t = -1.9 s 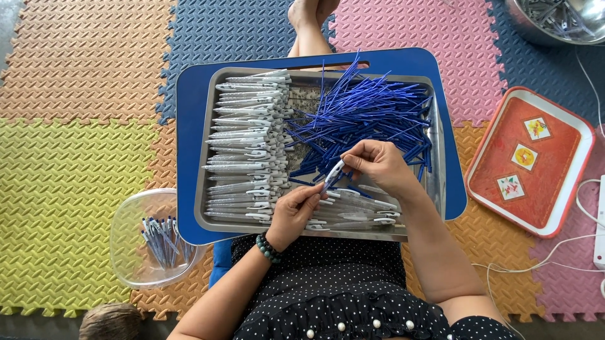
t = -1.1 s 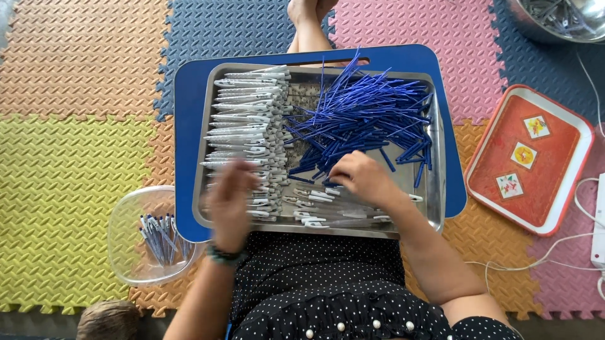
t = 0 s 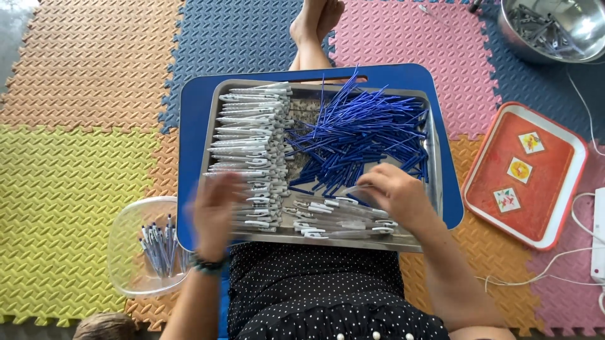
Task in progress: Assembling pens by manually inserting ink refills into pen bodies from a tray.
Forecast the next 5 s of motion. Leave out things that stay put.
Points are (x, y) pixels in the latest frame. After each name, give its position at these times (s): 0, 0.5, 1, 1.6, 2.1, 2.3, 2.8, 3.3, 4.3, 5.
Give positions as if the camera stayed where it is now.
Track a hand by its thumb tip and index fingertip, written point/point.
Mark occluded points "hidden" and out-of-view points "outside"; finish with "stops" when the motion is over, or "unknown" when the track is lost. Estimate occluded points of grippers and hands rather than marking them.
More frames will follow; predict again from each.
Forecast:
white and clear pen body: (361, 192) (320, 190) (327, 199) (312, 189) (316, 188) (321, 190) stops
left hand: (231, 188)/(237, 177) (320, 202)/(320, 184) (329, 210)/(327, 191) (314, 200)/(311, 181) (315, 200)/(316, 183) (316, 200)/(319, 184) (318, 202)/(323, 186) stops
right hand: (361, 193)/(359, 186) (333, 198)/(329, 196) (331, 192)/(333, 187) (387, 144)/(387, 144) (392, 147)/(391, 147) (373, 154)/(367, 152) (350, 173)/(346, 175) (360, 176)/(349, 168) (354, 182)/(356, 155) (352, 166)/(353, 157)

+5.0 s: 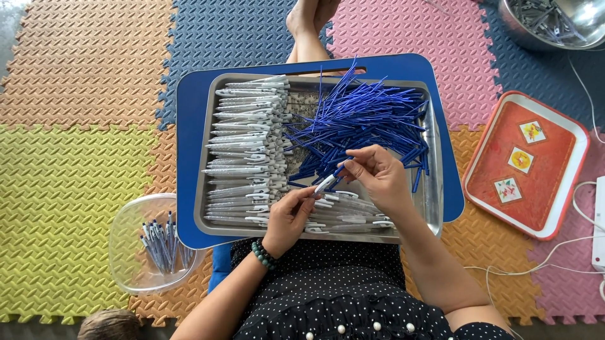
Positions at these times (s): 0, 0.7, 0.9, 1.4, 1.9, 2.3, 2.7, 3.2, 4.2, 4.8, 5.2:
white and clear pen body: (320, 188) (322, 189) (322, 189) (322, 189) (323, 191) (323, 191) (310, 185) (106, 200) hidden hidden hidden
left hand: (311, 198)/(317, 186) (315, 199)/(317, 190) (315, 200)/(317, 190) (315, 199)/(318, 191) (317, 201)/(318, 193) (318, 202)/(318, 193) (302, 198)/(305, 188) (111, 215)/(105, 209) (342, 195)/(346, 188) (342, 198)/(351, 199) (332, 191)/(337, 182)
right hand: (348, 163)/(349, 154) (345, 167)/(342, 166) (343, 168)/(340, 172) (340, 172)/(337, 175) (336, 168)/(341, 185) (336, 167)/(345, 188) (332, 160)/(334, 178) (288, 170)/(289, 162) (347, 155)/(351, 147) (380, 141)/(384, 135) (377, 146)/(383, 141)

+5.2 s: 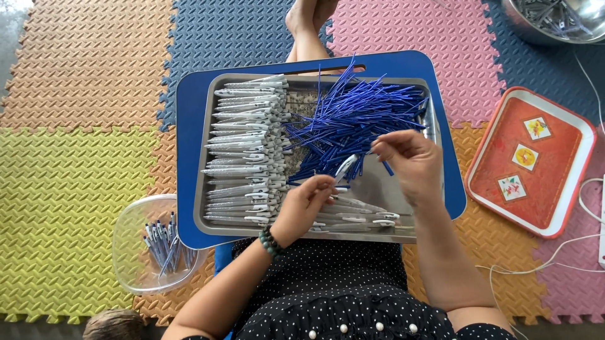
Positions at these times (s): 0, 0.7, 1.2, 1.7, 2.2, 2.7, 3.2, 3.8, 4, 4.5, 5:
white and clear pen body: (340, 174) (330, 182) (326, 186) (309, 183) (318, 183) (318, 182) (324, 184) (321, 184) (320, 184) (325, 186) (327, 187)
short blue pen plunger: hidden hidden hidden (384, 166) (384, 166) (384, 166) (384, 166) (381, 167) (375, 163) (346, 173) (350, 169)
left hand: (329, 191)/(335, 182) (318, 200)/(325, 192) (314, 200)/(321, 193) (306, 196)/(310, 188) (311, 198)/(313, 189) stops
right hand: (373, 145)/(379, 141) (351, 161)/(354, 155) (347, 171)/(345, 164) (396, 134)/(396, 132) (406, 149)/(405, 148) (378, 154)/(375, 152) (385, 148)/(377, 148) (382, 172)/(385, 167) (375, 166)/(377, 163) (352, 173)/(350, 170) (358, 161)/(358, 157)

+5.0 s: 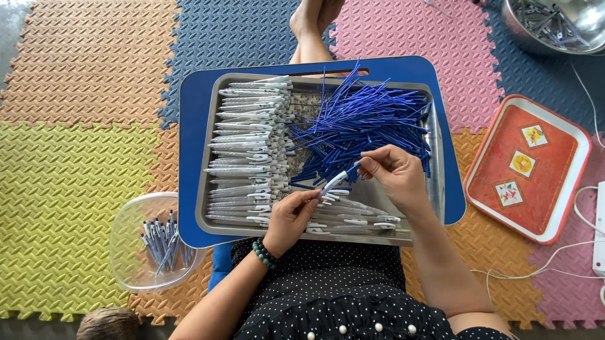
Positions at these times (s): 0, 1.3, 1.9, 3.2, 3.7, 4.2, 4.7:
left hand: (316, 199)/(320, 191) (316, 199)/(320, 193) (316, 199)/(320, 193) (129, 217)/(118, 209) (317, 200)/(322, 190) (326, 196)/(324, 185) (328, 195)/(332, 182)
right hand: (362, 161)/(362, 157) (353, 172)/(350, 174) (350, 174)/(348, 181) (321, 174)/(322, 174) (322, 169)/(331, 169) (355, 162)/(354, 150) (335, 187)/(337, 181)

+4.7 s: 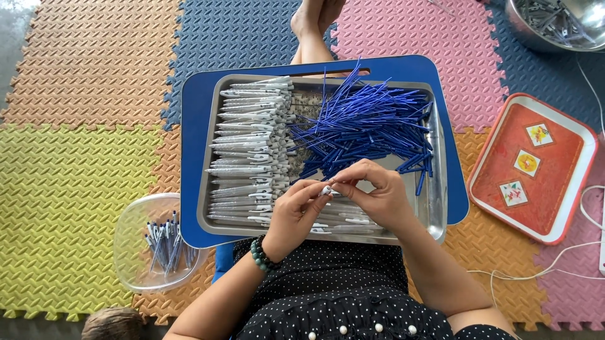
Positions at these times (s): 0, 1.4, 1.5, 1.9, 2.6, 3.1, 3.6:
white and clear pen body: (327, 192) (308, 184) (311, 183) (316, 188) (314, 187) (317, 184) (320, 187)
short blue pen plunger: hidden hidden hidden hidden hidden (329, 167) (341, 163)
left hand: (326, 196)/(330, 182) (309, 199)/(308, 181) (310, 200)/(307, 179) (314, 203)/(315, 182) (314, 203)/(314, 182) (310, 201)/(313, 183) (313, 206)/(317, 189)
right hand: (332, 188)/(335, 181) (319, 145)/(321, 142) (321, 143)/(321, 138) (344, 143)/(355, 118) (342, 162)/(344, 159) (338, 166)/(336, 164) (345, 165)/(348, 153)

